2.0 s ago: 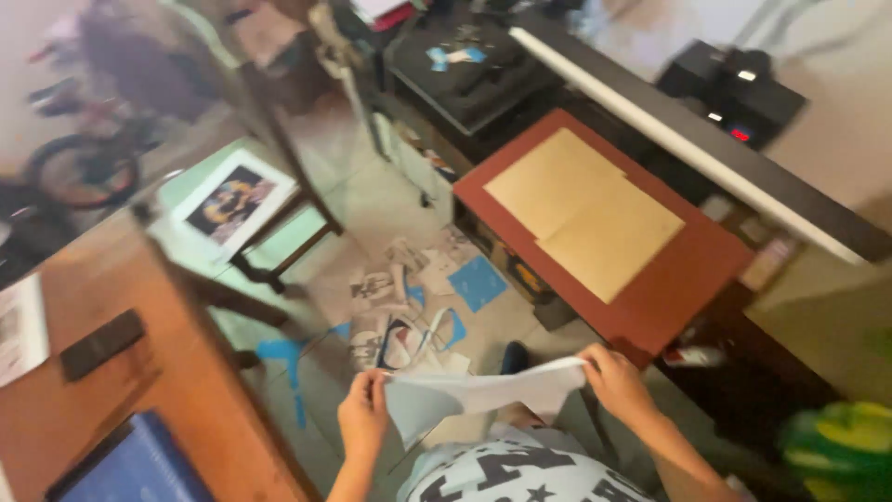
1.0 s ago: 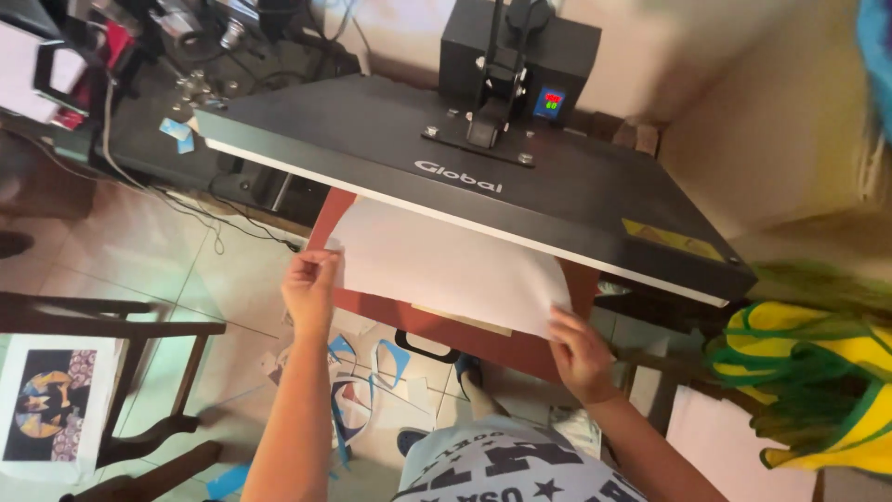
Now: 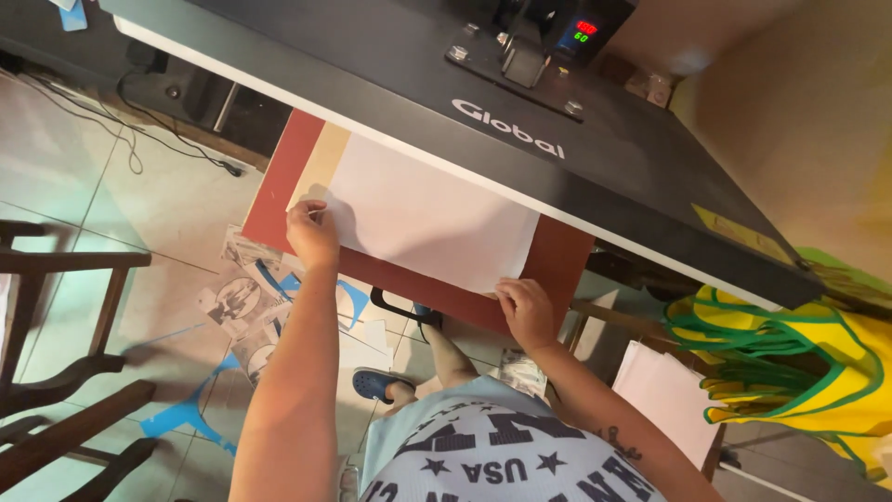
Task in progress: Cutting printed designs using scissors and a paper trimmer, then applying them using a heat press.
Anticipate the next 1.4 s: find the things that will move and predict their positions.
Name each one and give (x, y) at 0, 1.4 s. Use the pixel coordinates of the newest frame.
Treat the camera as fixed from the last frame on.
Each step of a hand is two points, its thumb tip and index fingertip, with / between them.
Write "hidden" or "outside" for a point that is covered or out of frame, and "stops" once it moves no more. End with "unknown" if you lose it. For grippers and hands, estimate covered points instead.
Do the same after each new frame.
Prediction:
left hand: (322, 216)/(323, 210) (446, 319)/(439, 278)
right hand: (496, 292)/(496, 288) (548, 175)/(566, 165)

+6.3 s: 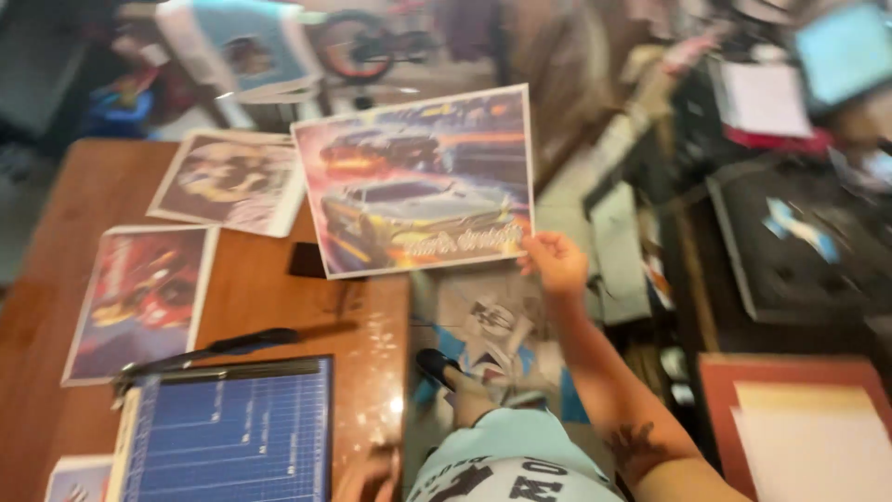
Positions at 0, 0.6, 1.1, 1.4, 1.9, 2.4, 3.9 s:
car print transfer sheet with blue back: (415, 181) (589, 396) (690, 471) outside outside outside outside
right hand: (525, 239)/(531, 239) (595, 464)/(599, 462) outside/(706, 499) outside outside outside outside

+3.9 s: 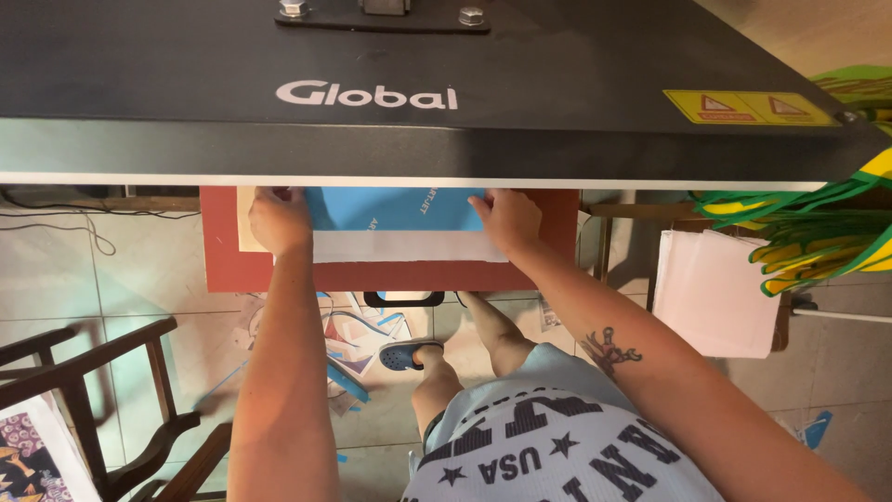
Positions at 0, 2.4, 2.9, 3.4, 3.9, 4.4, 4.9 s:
black heat press lid with handle: (383, 77) (379, 211) (387, 210) (397, 187) (415, 182) (275, 197) hidden
right hand: (472, 199)/(488, 214) outside (397, 349)/(411, 356) (405, 308)/(413, 314) (411, 294)/(416, 283) unknown

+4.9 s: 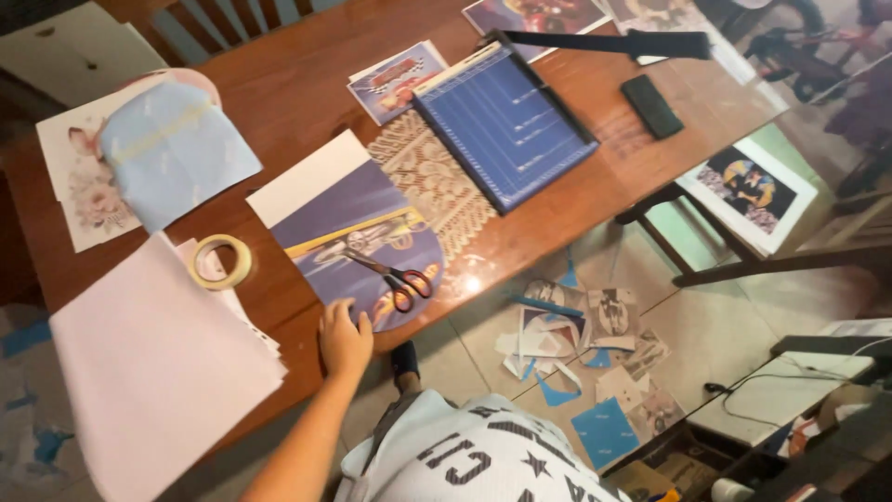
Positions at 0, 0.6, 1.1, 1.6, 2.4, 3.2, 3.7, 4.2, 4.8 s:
arched Hot Wheels print: (348, 234) (355, 239) (407, 268) (397, 269) (385, 298) (407, 220) (269, 113) (283, 130) (277, 140)
black and red scissors: (390, 276) (395, 279) (469, 263) (442, 319) (504, 293) (595, 284) (543, 318) stops
left hand: (370, 317)/(363, 304) (381, 328)/(356, 289) (344, 341)/(360, 286) (389, 360)/(400, 373) (341, 370)/(354, 364) (416, 295)/(416, 285) (346, 250)/(326, 213) (354, 270)/(322, 220) (348, 278)/(297, 222)

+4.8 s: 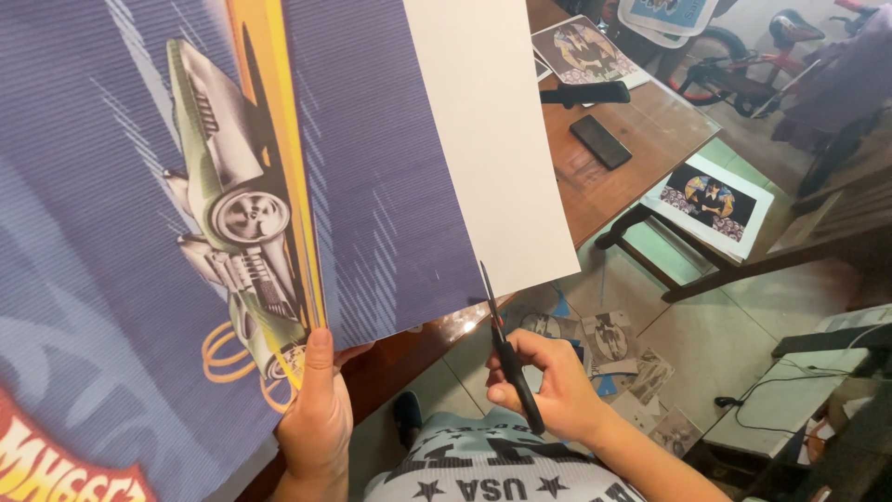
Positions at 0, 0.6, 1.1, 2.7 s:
arched Hot Wheels print: (251, 220) (247, 226) (243, 232) (261, 262)
left hand: (317, 331)/(269, 288) (317, 336)/(277, 294) (316, 340)/(282, 299) (353, 345)/(425, 331)

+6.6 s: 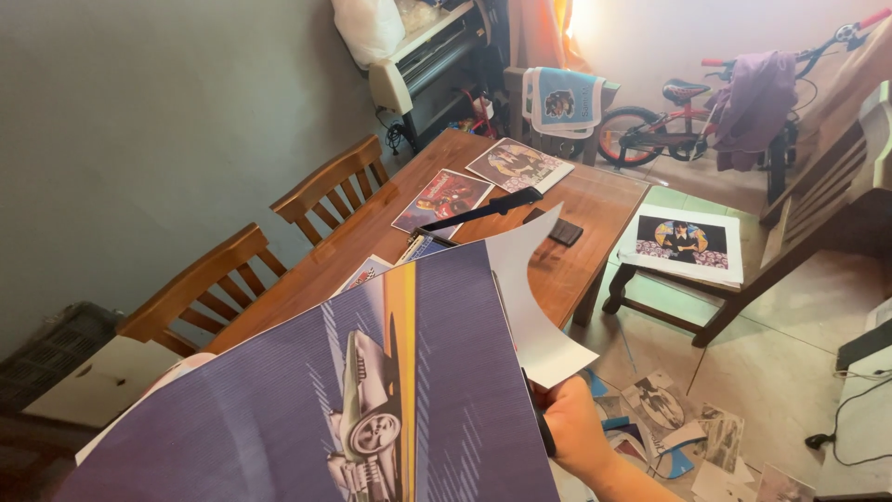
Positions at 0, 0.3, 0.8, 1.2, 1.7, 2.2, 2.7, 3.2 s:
arched Hot Wheels print: hidden hidden hidden hidden (374, 459) outside outside outside
black and red scissors: (538, 416) (550, 410) (563, 395) (599, 357) (504, 435) (340, 436) (217, 481) (245, 398)
white paper offcut strip: hidden hidden hidden (623, 282) (521, 343) stops
right hand: (487, 412)/(483, 370) (500, 404)/(496, 388) (525, 395)/(542, 389) (563, 387)/(561, 400) (493, 446)/(496, 438) (361, 446)/(351, 423) (244, 470)/(222, 451) (262, 419)/(262, 387)

